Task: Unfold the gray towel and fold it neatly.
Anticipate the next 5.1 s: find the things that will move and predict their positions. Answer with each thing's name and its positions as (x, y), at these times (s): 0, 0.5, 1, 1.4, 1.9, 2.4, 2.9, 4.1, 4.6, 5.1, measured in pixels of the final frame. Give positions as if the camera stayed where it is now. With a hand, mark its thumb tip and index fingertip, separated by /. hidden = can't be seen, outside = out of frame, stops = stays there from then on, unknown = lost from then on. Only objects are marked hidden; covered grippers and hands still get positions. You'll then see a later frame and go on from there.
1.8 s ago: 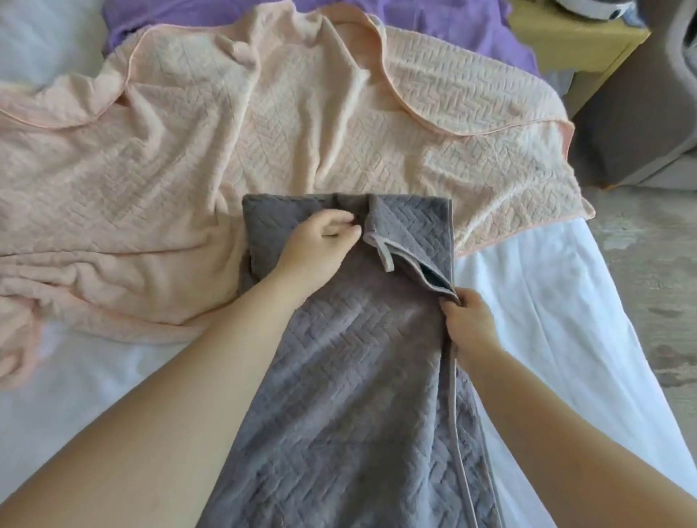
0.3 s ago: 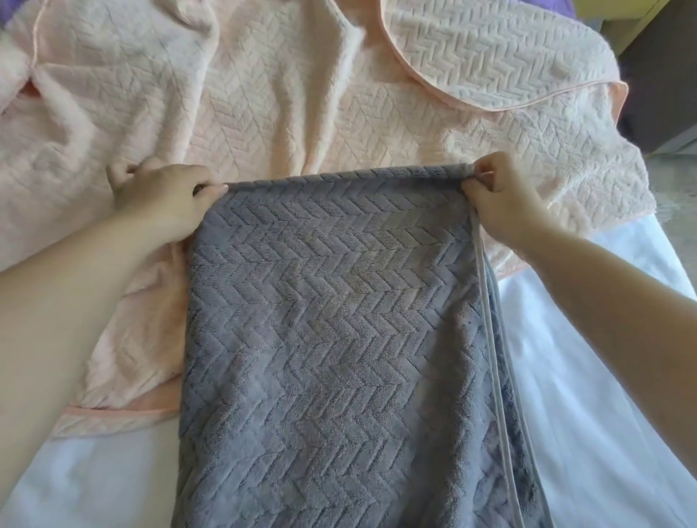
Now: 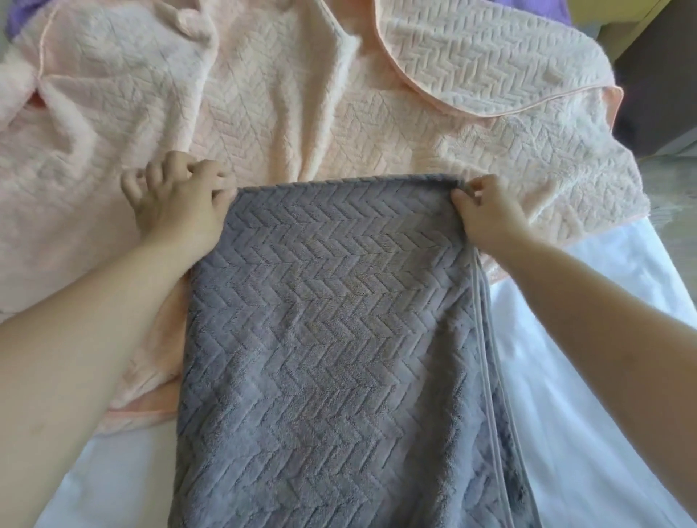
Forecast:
gray herringbone towel: (338, 359) (352, 424) (363, 503) outside outside outside outside outside (367, 502) (366, 520)
left hand: (229, 186)/(217, 179) (306, 393)/(281, 339) outside/(244, 450) outside outside outside outside outside (204, 488)/(182, 505) (192, 522)/outside
right hand: (454, 186)/(464, 186) (478, 344)/(478, 343) (501, 423)/(502, 433) outside outside outside outside outside (514, 451)/(516, 454) (533, 488)/(535, 503)

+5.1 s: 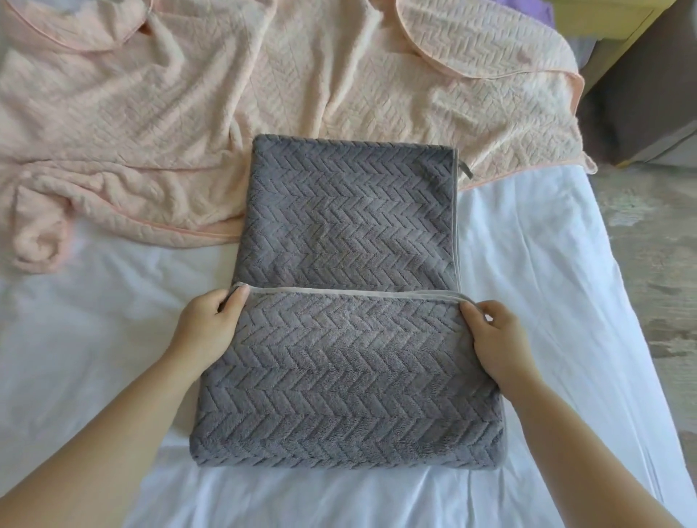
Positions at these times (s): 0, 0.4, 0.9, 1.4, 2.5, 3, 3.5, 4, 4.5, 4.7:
gray herringbone towel: (351, 305) (348, 306) (348, 311) (348, 318) (351, 413) (353, 369) (348, 349) stops
left hand: (242, 284)/(231, 312) (300, 322)/(296, 279) (265, 405)/(259, 335) (231, 456)/(248, 388) (148, 342)/(225, 350) (231, 306)/(237, 300) (236, 284)/(240, 296) (316, 326)/(309, 277) (306, 326)/(293, 290) (306, 322)/(292, 284)
right hand: (462, 299)/(463, 313) (410, 312)/(416, 279) (421, 402)/(435, 336) (448, 447)/(437, 390) (486, 425)/(479, 385) (474, 326)/(478, 317) (470, 291)/(463, 315) (372, 326)/(399, 269) (389, 318)/(408, 273) (388, 315)/(408, 271)

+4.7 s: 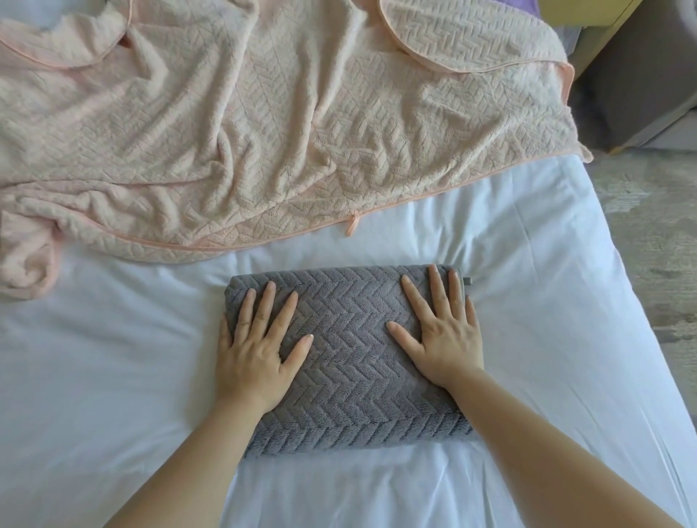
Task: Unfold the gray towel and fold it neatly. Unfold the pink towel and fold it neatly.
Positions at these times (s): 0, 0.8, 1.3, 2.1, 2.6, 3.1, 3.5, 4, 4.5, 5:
gray herringbone towel: (351, 357) (410, 415) (525, 514) (519, 526) (553, 490) (597, 526) (594, 525) (599, 527) outside outside
left hand: (308, 334)/(290, 295) (289, 367)/(276, 387) (413, 469)/(375, 464) (574, 487)/(521, 387) (527, 453)/(483, 419) outside/(502, 426) outside/(475, 469) outside outside/(425, 492) (199, 329)/(177, 293)
right hand: (391, 321)/(409, 274) (556, 397)/(558, 413) (690, 520)/outside outside outside/(691, 482) outside outside/(696, 488) outside/(654, 521) outside/(591, 490) (352, 324)/(355, 302)

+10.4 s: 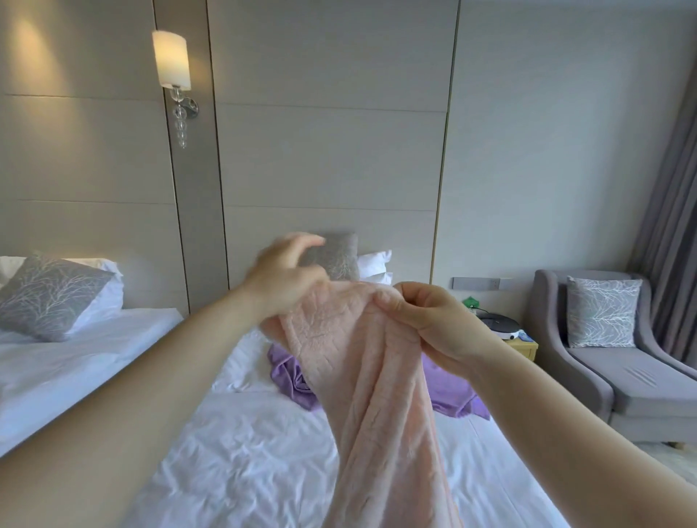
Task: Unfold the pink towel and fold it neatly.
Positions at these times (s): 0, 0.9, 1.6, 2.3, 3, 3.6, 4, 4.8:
pink herringbone towel: (376, 397) (337, 388) (365, 434) (379, 435) (371, 434) (383, 464) (368, 448) (362, 448)
left hand: (330, 270)/(331, 245) (345, 221)/(340, 227) (368, 316)/(365, 304) (375, 281)/(382, 287) (321, 294)/(326, 296) (399, 355)/(408, 360) (376, 331)/(388, 331) (369, 339)/(387, 325)
right hand: (379, 296)/(375, 313) (357, 420)/(363, 410) (401, 333)/(409, 340) (422, 400)/(420, 397) (443, 341)/(465, 362) (406, 382)/(412, 371) (399, 370)/(376, 373) (415, 372)/(437, 362)

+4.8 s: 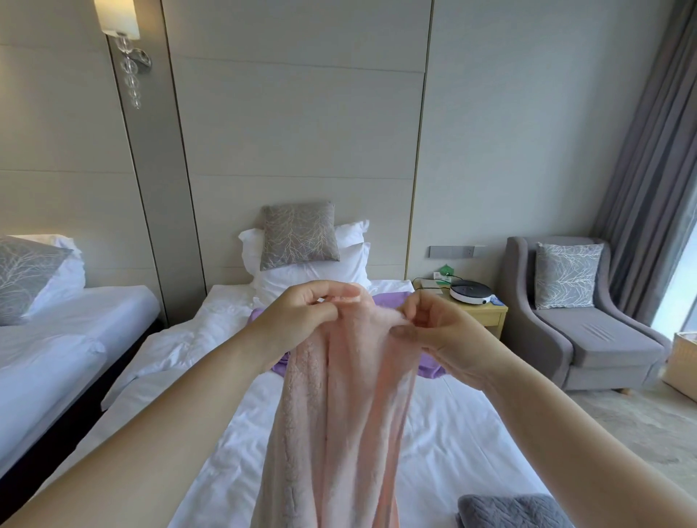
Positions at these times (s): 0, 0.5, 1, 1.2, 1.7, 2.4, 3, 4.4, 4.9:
pink herringbone towel: (340, 414) (335, 404) (334, 412) (331, 409) (307, 378) (346, 413) (317, 386) (319, 378) (328, 399)
left hand: (345, 304)/(363, 289) (366, 302)/(365, 294) (368, 300)/(360, 285) (354, 286)/(357, 287) (310, 202)/(318, 194) (370, 302)/(349, 297) (317, 241)/(334, 238) (219, 246)/(224, 245) (224, 280)/(228, 280)
right hand: (393, 336)/(415, 325) (373, 324)/(389, 303) (360, 321)/(379, 312) (355, 312)/(370, 309) (347, 387)/(345, 385) (356, 304)/(348, 296) (353, 352)/(354, 344) (413, 357)/(425, 362) (413, 330)/(420, 325)

